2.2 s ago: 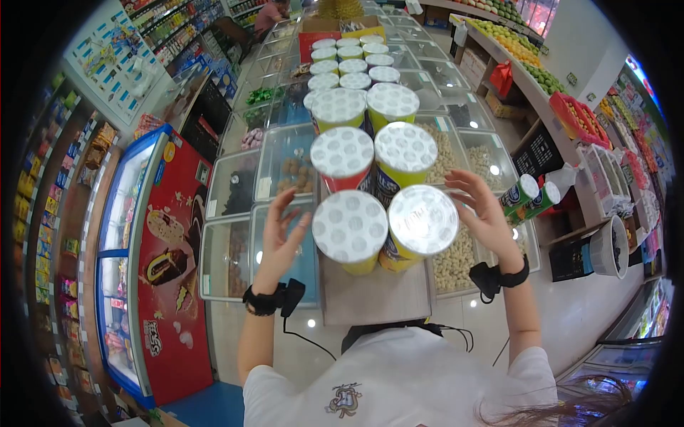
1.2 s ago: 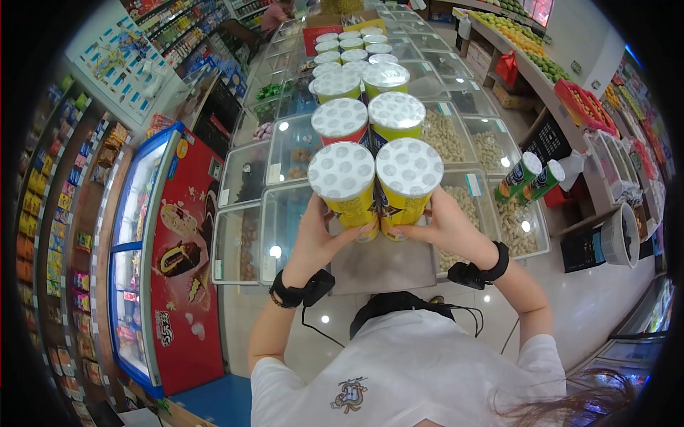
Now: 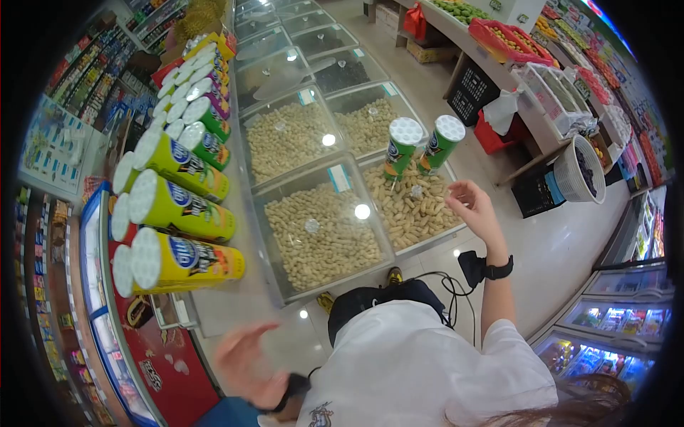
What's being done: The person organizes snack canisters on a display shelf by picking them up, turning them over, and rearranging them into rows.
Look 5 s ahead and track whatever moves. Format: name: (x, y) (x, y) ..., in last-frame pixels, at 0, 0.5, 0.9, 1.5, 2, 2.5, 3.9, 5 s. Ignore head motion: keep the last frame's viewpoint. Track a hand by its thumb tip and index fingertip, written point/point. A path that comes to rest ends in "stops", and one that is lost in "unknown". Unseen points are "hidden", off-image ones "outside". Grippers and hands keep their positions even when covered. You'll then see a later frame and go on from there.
green chip canister: (400, 148) (400, 148) (397, 145) (402, 140) (398, 197) outside (352, 251) (343, 219)
green chip canister: (440, 144) (440, 144) (440, 142) (450, 132) (492, 165) (600, 217) (509, 182) (435, 172)
left hand: (289, 371)/(232, 336) (407, 171)/(366, 145) (411, 165)/(375, 140) (420, 156)/(388, 135) (407, 232)/(392, 157) (350, 411)/(405, 420) (382, 281)/(325, 189) (374, 225)/(316, 196)
right hand: (446, 203)/(450, 187) (435, 162)/(453, 136) (431, 156)/(448, 134) (448, 149)/(456, 119) (515, 182)/(477, 125) (613, 201)/(629, 196) (550, 201)/(488, 132) (443, 195)/(434, 137)

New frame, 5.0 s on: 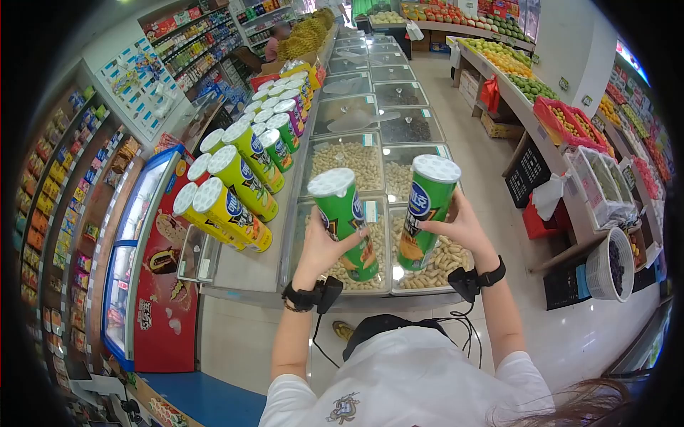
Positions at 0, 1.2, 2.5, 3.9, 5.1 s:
green chip canister: (345, 222) (274, 276) (180, 269) (199, 243) (203, 240)
green chip canister: (426, 210) (501, 256) (254, 229) (226, 241) (225, 240)
left hand: (365, 233)/(335, 204) (264, 255)/(268, 237) (193, 281)/(179, 263) (214, 273)/(200, 240) (215, 270)/(206, 237)
right hand: (422, 225)/(431, 183) (501, 227)/(494, 220) (253, 261)/(264, 209) (227, 273)/(235, 230) (225, 271)/(233, 234)

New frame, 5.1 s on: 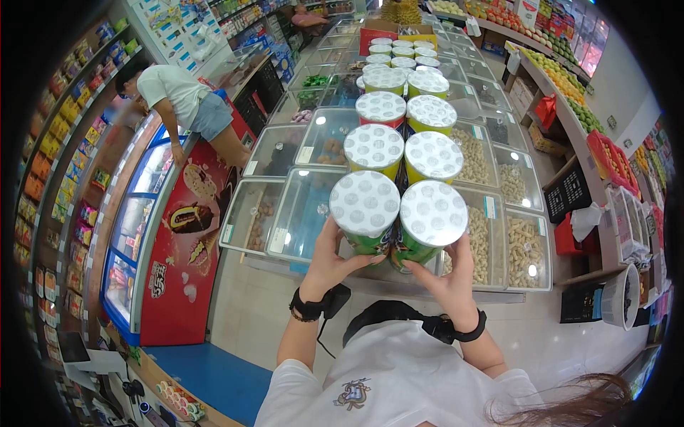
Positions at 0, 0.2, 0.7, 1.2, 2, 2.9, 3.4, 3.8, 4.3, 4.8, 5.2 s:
green chip canister: (366, 213) (365, 212) (364, 212) (366, 211) (371, 213) (367, 228) stops
green chip canister: (430, 222) (429, 221) (428, 220) (429, 219) (430, 222) (419, 233) stops
left hand: (375, 258)/(353, 206) (378, 258)/(356, 205) (377, 256)/(355, 206) (380, 256)/(355, 206) (379, 256)/(353, 204) (366, 337)/(351, 324) (369, 394)/(364, 390) (354, 391)/(355, 388) (278, 395)/(277, 393) (283, 376)/(287, 375) (280, 388)/(274, 375)
right hand: (407, 263)/(442, 216) (408, 263)/(443, 217) (407, 262)/(443, 216) (406, 262)/(442, 217) (410, 262)/(448, 221) (479, 316)/(482, 285) (466, 365)/(460, 350) (433, 371)/(428, 356) (366, 392)/(360, 377) (377, 386)/(377, 368) (379, 376)/(379, 360)

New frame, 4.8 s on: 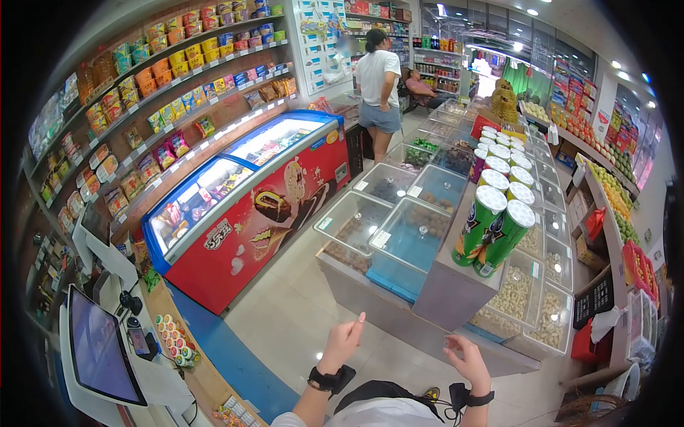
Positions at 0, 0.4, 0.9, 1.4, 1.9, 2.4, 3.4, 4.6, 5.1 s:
left hand: (366, 326)/(362, 331) (362, 332)/(361, 320) (360, 335)/(357, 351) (416, 329)/(409, 309) (435, 328)/(430, 318) (453, 326)/(447, 320) (468, 332)/(459, 335) (446, 341)/(445, 330) (420, 344)/(407, 352)
right hand: (445, 352)/(449, 337) (448, 344)/(452, 331) (446, 325)/(446, 325) (485, 326)/(483, 316) (496, 326)/(493, 327) (505, 338)/(507, 324) (499, 349)/(499, 342) (483, 357)/(481, 351) (454, 367)/(452, 360)

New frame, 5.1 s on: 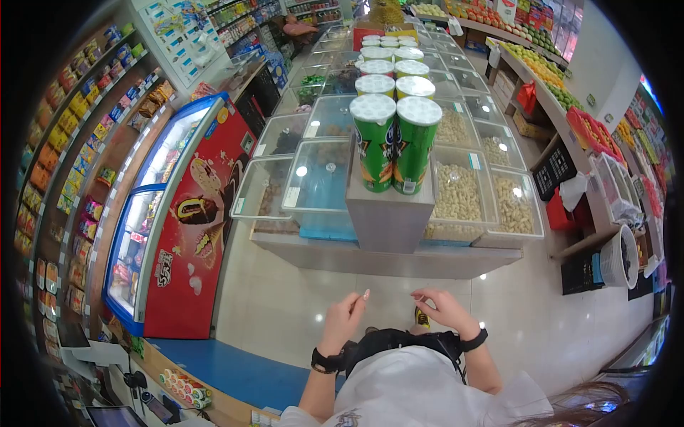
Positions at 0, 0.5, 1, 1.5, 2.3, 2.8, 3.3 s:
green chip canister: (414, 144) (414, 144) (409, 142) (406, 142) (396, 145) (404, 148) (425, 158)
left hand: (367, 298)/(359, 310) (338, 298)/(334, 299) (387, 264)/(380, 263) (401, 250)/(395, 250) (427, 237)/(420, 236) (406, 229)/(404, 224) (387, 238)/(396, 234)
right hand: (419, 305)/(414, 297) (422, 238)/(430, 217) (409, 194)/(428, 164) (411, 190)/(427, 159) (414, 192)/(429, 161) (410, 192)/(433, 160) (460, 196)/(449, 191)

